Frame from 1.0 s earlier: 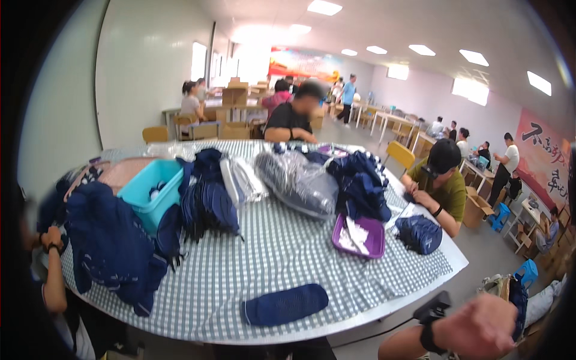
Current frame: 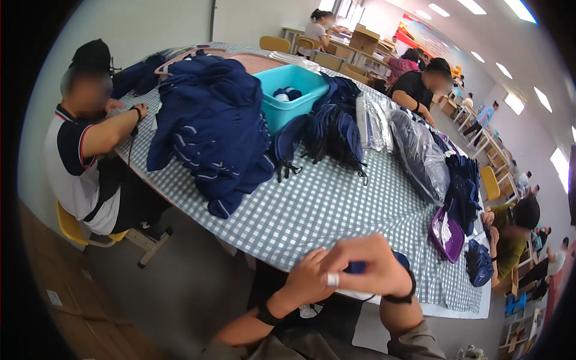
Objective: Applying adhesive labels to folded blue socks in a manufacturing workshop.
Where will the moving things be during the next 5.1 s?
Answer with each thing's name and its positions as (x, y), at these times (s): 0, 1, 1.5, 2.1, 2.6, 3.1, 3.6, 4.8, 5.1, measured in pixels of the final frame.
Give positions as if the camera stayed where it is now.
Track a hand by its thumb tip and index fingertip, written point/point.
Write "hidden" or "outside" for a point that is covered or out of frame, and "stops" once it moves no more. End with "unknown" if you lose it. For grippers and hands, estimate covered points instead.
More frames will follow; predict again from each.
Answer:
navy eye mask: hidden (346, 135) (370, 174) (394, 178) (344, 232) (355, 239) (367, 262) (356, 280) (364, 289)
left hand: (343, 275)/(344, 262) (334, 277)/(339, 266) (330, 276)/(337, 264) (329, 274)/(336, 262) (299, 240)/(319, 226) (333, 231)/(335, 234) (350, 217)/(353, 210) (341, 288)/(343, 279) (336, 282)/(344, 271)
right hand: (325, 281)/(330, 277) (339, 156)/(354, 161) (366, 151)/(374, 160) (415, 147)/(410, 164) (338, 265)/(361, 276) (345, 257)/(360, 261) (397, 222)/(406, 237) (339, 321)/(349, 301) (375, 317)/(390, 305)

